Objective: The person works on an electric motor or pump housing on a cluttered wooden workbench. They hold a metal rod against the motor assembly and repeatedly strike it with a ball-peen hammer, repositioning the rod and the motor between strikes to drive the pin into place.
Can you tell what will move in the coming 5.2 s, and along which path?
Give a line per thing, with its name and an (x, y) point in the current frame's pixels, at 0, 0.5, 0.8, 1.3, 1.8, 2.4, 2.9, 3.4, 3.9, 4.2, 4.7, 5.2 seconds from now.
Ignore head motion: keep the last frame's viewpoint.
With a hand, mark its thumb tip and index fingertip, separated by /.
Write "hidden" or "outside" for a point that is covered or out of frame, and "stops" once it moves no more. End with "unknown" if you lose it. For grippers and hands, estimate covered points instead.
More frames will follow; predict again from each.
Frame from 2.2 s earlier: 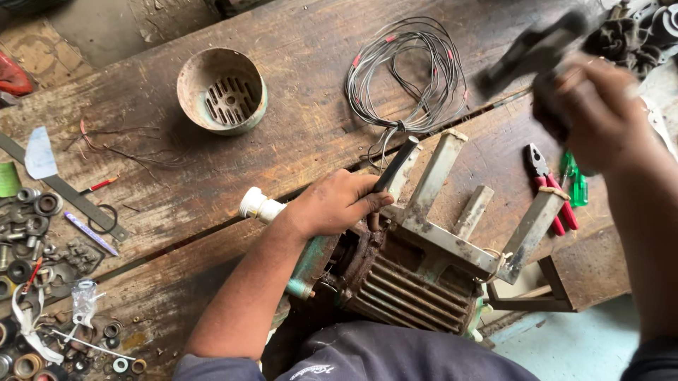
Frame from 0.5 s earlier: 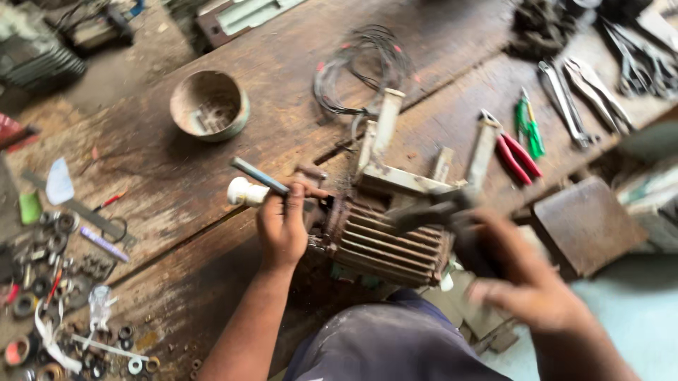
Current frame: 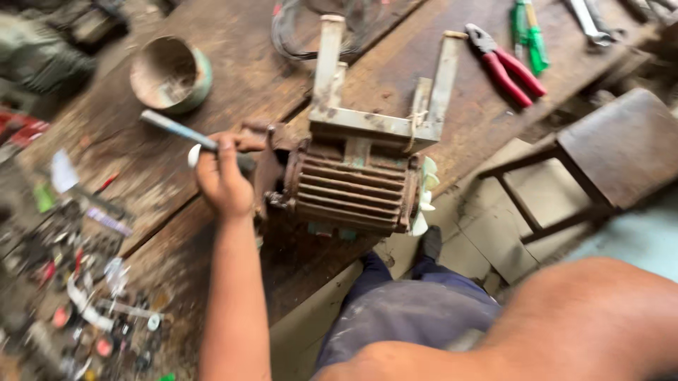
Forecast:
ball-peen hammer: (455, 218) (502, 283) (531, 324) (546, 264) (553, 233) (578, 150) (519, 64) (463, 76) (459, 86) (445, 78) (435, 63) (431, 57)
dark metal rod: (196, 138) (194, 136) (195, 135) (198, 132) (202, 123) (211, 112) (220, 132) (196, 191) (200, 205) (199, 177) (212, 153) (238, 61)
rusty pump motor with metal stand: (344, 175) (342, 173) (345, 176) (345, 173) (335, 188) (336, 183) (323, 172) (340, 174) (346, 184) (339, 173) (340, 172) (355, 177)
left hand: (225, 139)/(238, 142) (215, 127)/(227, 130) (215, 122)/(229, 126) (219, 121)/(233, 124) (222, 112)/(237, 115) (235, 118)/(247, 120) (231, 146)/(252, 148) (215, 191)/(242, 188) (228, 201)/(234, 198) (216, 183)/(239, 180) (228, 166)/(248, 161) (245, 84)/(266, 95)

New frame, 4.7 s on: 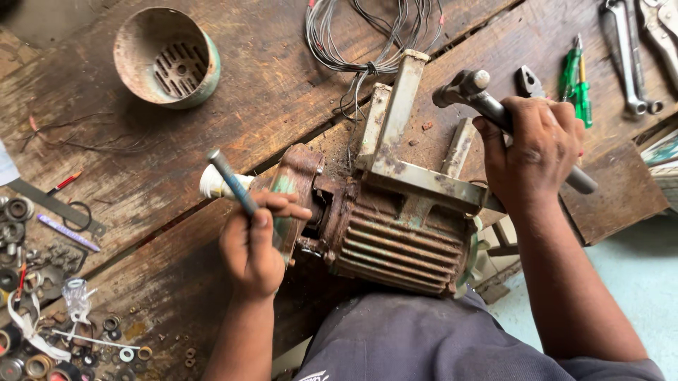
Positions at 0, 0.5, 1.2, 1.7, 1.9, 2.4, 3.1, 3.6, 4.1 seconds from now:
ball-peen hammer: (500, 114) (495, 105) (497, 108) (496, 109) (497, 108) (497, 108) (496, 105) (492, 102) (509, 86)
dark metal rod: (239, 193) (285, 83) (339, 97) (342, 107) (348, 111) (352, 113) (349, 99) (342, 102) (340, 99)
left hand: (261, 213)/(280, 203) (292, 115)/(308, 123) (343, 115)/(347, 108) (345, 124)/(355, 118) (350, 131)/(358, 126) (354, 136)/(352, 135) (351, 125)/(348, 132) stops
right hand: (481, 122)/(504, 119) (477, 112)/(499, 110) (480, 121)/(501, 117) (480, 120)/(502, 117) (479, 119)/(501, 116) (480, 119)/(499, 117) (475, 109)/(497, 111) (470, 106)/(494, 106) (501, 99)/(505, 90)

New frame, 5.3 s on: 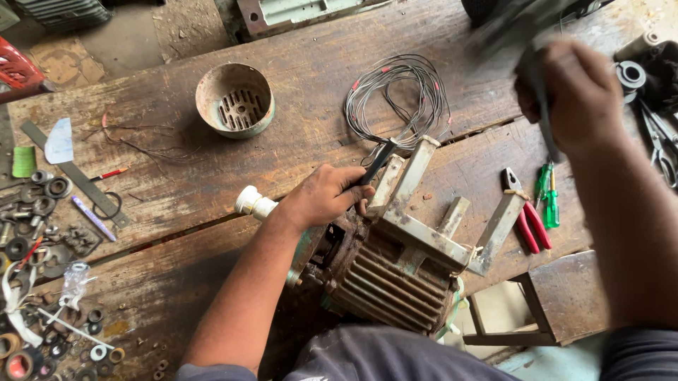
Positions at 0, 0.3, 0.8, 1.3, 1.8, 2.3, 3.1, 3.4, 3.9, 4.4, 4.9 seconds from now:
ball-peen hammer: (535, 69) (458, 114) (440, 116) (527, 71) (458, 133) (455, 134) (506, 123) (502, 138) (498, 148) (458, 101) (460, 113)
right hand: (534, 72)/(521, 72) (475, 110)/(467, 133) (458, 116)/(462, 133) (522, 85)/(510, 105) (464, 136)/(460, 143) (469, 139)/(468, 151) (525, 131)/(509, 149) (514, 146)/(500, 156) (504, 151)/(495, 159) (477, 105)/(480, 122) (479, 124)/(478, 129)

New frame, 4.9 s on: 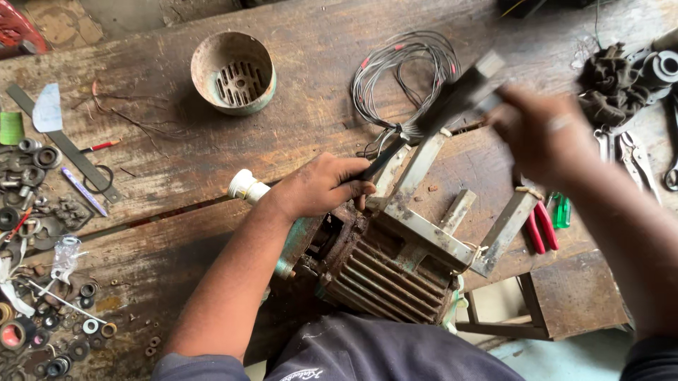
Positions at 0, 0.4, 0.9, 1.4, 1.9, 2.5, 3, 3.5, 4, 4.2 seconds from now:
ball-peen hammer: (477, 101) (586, 52) (623, 74) (499, 132) (466, 115) (557, 65) (562, 57) (564, 81) (549, 88) (533, 144)
dark metal rod: (377, 165) (379, 164) (373, 164) (373, 158) (373, 169) (377, 161) (378, 161) (378, 163) (367, 154) (365, 148)
left hand: (372, 188)/(373, 184) (375, 188)/(371, 186) (366, 190)/(364, 190) (371, 186)/(365, 187) (370, 192)/(370, 186) (371, 185)/(367, 186) (372, 187)/(367, 187) (371, 192)/(369, 184) (365, 183)/(360, 188) (363, 175)/(362, 177)
right hand: (496, 115)/(495, 120) (591, 77)/(564, 102) (654, 79)/(600, 109) (504, 141)/(494, 156) (491, 127)/(493, 114) (530, 86)/(514, 103) (588, 51)/(549, 91) (567, 83)/(543, 88) (572, 87)/(546, 121) (548, 149)/(525, 171)

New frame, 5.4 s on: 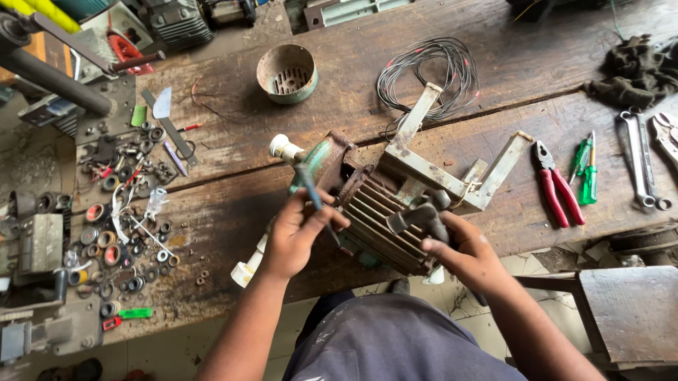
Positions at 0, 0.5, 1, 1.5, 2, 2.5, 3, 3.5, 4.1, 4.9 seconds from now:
ball-peen hammer: (436, 230) (468, 207) (458, 226) (453, 232) (426, 232) (416, 234) (412, 242) (421, 242) (465, 109) (481, 159)
dark metal rod: (317, 201) (343, 140) (351, 149) (314, 101) (338, 124) (368, 114) (368, 113) (382, 120) (378, 125) (383, 112)
left hand: (325, 211)/(330, 203) (353, 146)/(353, 139) (360, 154)/(360, 146) (315, 118)/(332, 124) (342, 124)/(350, 129) (373, 115)/(376, 119) (373, 115)/(377, 120) (385, 130)/(381, 138) (380, 132)/(377, 140) (385, 122)/(384, 126)
right hand: (426, 242)/(426, 225) (452, 218)/(452, 206) (444, 231)/(443, 222) (440, 238)/(444, 227) (420, 242)/(420, 222) (409, 248)/(409, 227) (403, 257)/(408, 231) (414, 254)/(415, 235) (465, 116)/(460, 117) (480, 137)/(467, 155)

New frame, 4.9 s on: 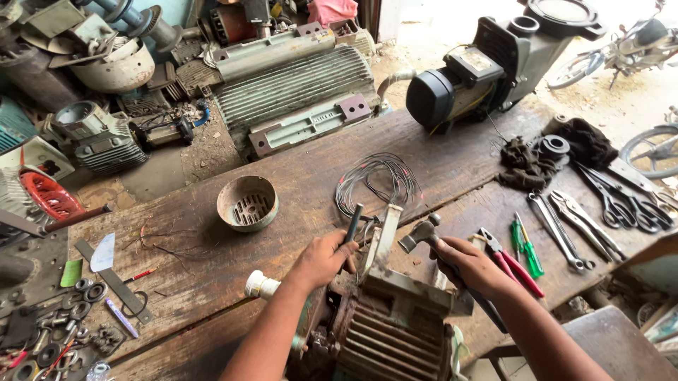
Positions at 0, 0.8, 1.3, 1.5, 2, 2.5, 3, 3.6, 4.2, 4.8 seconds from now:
ball-peen hammer: (445, 259) (448, 259) (453, 267) (477, 251) (460, 250) (419, 201) (408, 196) (461, 145) (444, 188) (442, 211)
dark metal rod: (351, 233) (348, 227) (349, 230) (354, 229) (352, 231) (349, 243) (352, 246) (351, 246) (343, 243) (350, 247)
left hand: (356, 243)/(353, 244) (354, 240)/(348, 243) (355, 238)/(353, 240) (359, 240)/(357, 243) (358, 243)/(354, 247) (357, 252)/(349, 254) (358, 257)/(350, 264) (357, 258)/(349, 264) (350, 256)/(348, 258) (356, 258)/(355, 261)
right hand: (439, 240)/(432, 256) (442, 254)/(433, 252) (452, 267)/(445, 249) (480, 269)/(471, 251) (474, 265)/(471, 277) (437, 210)/(445, 226) (427, 206)/(438, 215) (449, 182)/(449, 189) (458, 203)/(459, 217) (455, 224)/(459, 238)

